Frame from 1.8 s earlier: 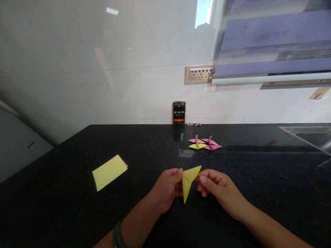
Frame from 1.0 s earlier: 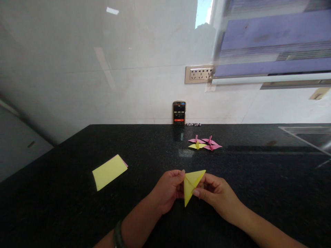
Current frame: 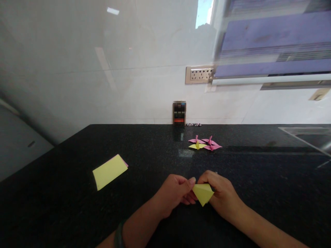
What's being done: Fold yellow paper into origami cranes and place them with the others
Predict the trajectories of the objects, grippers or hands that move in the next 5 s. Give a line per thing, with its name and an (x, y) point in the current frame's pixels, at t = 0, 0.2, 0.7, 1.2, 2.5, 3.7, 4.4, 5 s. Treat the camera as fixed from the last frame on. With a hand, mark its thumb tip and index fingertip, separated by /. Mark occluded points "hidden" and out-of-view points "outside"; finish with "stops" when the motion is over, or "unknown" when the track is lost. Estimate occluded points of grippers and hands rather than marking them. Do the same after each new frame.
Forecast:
folded yellow origami paper: (204, 193) (205, 191) (199, 184) (201, 178) (206, 189) (196, 173) (203, 183) (196, 177)
left hand: (195, 177)/(198, 195) (196, 178)/(198, 195) (191, 174)/(192, 187) (195, 182)/(195, 191) (197, 188)/(197, 200) (199, 187)/(200, 196) (202, 195)/(201, 207) (199, 182)/(201, 189)
right hand: (204, 188)/(201, 190) (201, 188)/(199, 185) (204, 173)/(200, 170) (198, 180)/(201, 183) (208, 167)/(206, 178) (210, 168)/(205, 168) (205, 174)/(203, 179) (202, 177)/(203, 173)

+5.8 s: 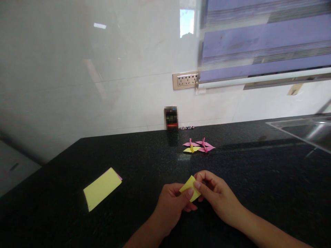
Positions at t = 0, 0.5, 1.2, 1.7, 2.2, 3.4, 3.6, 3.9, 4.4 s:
folded yellow origami paper: (190, 188) (186, 183) (189, 187) (189, 188) (189, 191) (190, 192) stops
left hand: (194, 188)/(199, 195) (188, 182)/(191, 190) (186, 181)/(190, 180) (186, 182)/(189, 184) (184, 181)/(188, 185) (186, 183)/(188, 185) (185, 183)/(188, 187) (184, 183)/(186, 185) (188, 186)/(191, 189)
right hand: (195, 182)/(197, 187) (193, 186)/(196, 188) (195, 184)/(197, 188) (193, 187)/(194, 189) (193, 189)/(194, 190) (195, 188)/(200, 196) (195, 187)/(198, 196) (194, 189)/(196, 196) (189, 190)/(192, 194)

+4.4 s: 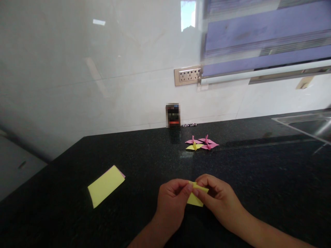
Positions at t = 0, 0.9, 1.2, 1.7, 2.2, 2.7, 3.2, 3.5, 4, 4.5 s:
left hand: (193, 185)/(197, 188) (188, 181)/(191, 182) (189, 180)/(192, 183) (188, 181)/(193, 185) (189, 179)/(193, 185) (190, 182)/(190, 185) (191, 183)/(191, 187) (191, 183)/(191, 186) (196, 188)/(194, 189) (189, 178)/(194, 194)
right hand: (195, 190)/(198, 194) (203, 190)/(194, 187) (203, 194)/(194, 189) (201, 197)/(195, 196) (199, 198)/(194, 197) (199, 201)/(193, 198) (193, 189)/(196, 197) (194, 194)/(201, 199) (196, 195)/(202, 201) (197, 196)/(202, 201)

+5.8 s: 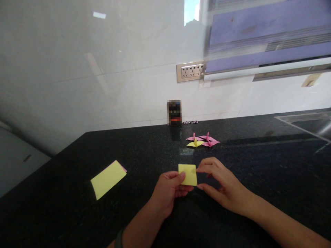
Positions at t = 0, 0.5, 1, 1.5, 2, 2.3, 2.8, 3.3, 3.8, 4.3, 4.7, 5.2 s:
folded yellow origami paper: (188, 175) (190, 177) (193, 176) (195, 176) (195, 178) (196, 179) (199, 195) (194, 181) (193, 182) (193, 189) (196, 180) (197, 175)
left hand: (186, 173)/(190, 177) (188, 173)/(192, 179) (193, 177)/(197, 179) (197, 179)/(200, 182) (196, 179)/(198, 184) (195, 180)/(199, 184) (196, 193)/(197, 200) (194, 181)/(194, 182) (194, 183)/(192, 185) (194, 187)/(192, 190) (197, 189)/(193, 188) (193, 181)/(194, 185)
right hand: (204, 185)/(197, 174) (203, 188)/(195, 183) (204, 177)/(199, 179) (202, 176)/(199, 180) (202, 177)/(201, 183) (203, 178)/(203, 184) (202, 195)/(207, 200) (192, 184)/(196, 191) (190, 188)/(193, 194) (192, 195)/(194, 201) (195, 184)/(196, 192) (197, 179)/(197, 186)

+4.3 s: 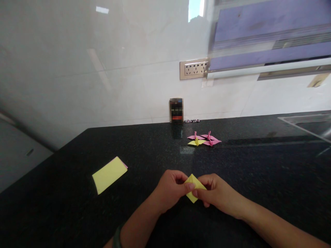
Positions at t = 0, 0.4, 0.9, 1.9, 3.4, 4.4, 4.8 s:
folded yellow origami paper: (194, 187) (197, 178) (198, 173) (198, 178) (195, 178) (195, 175) (203, 183)
left hand: (195, 185)/(193, 187) (198, 186)/(194, 185) (194, 178)/(195, 183) (196, 179)/(194, 182) (195, 177)/(192, 186) (196, 176)/(199, 179) (202, 185)/(202, 192)
right hand: (192, 192)/(195, 198) (196, 181)/(197, 189) (198, 176)/(198, 184) (196, 182)/(198, 189) (196, 177)/(198, 190) (198, 176)/(202, 188) (199, 179)/(202, 185)

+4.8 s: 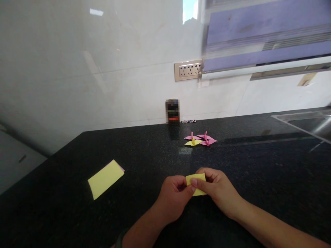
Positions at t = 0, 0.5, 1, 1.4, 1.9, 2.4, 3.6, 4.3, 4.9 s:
folded yellow origami paper: (197, 184) (192, 182) (195, 185) (190, 182) (189, 182) (186, 188) stops
left hand: (196, 186)/(197, 194) (192, 179)/(200, 185) (185, 172)/(192, 176) (187, 176)/(189, 176) (182, 173)/(187, 171) (183, 175)/(187, 175) (183, 173)/(185, 177) (184, 176)/(185, 176) (186, 177)/(186, 177)
right hand: (193, 180)/(196, 186) (199, 177)/(189, 166) (196, 177)/(196, 182) (191, 181)/(194, 180) (193, 180)/(188, 174) (198, 190)/(185, 184) (195, 192)/(186, 190) (191, 180)/(191, 186) (189, 186)/(191, 196)

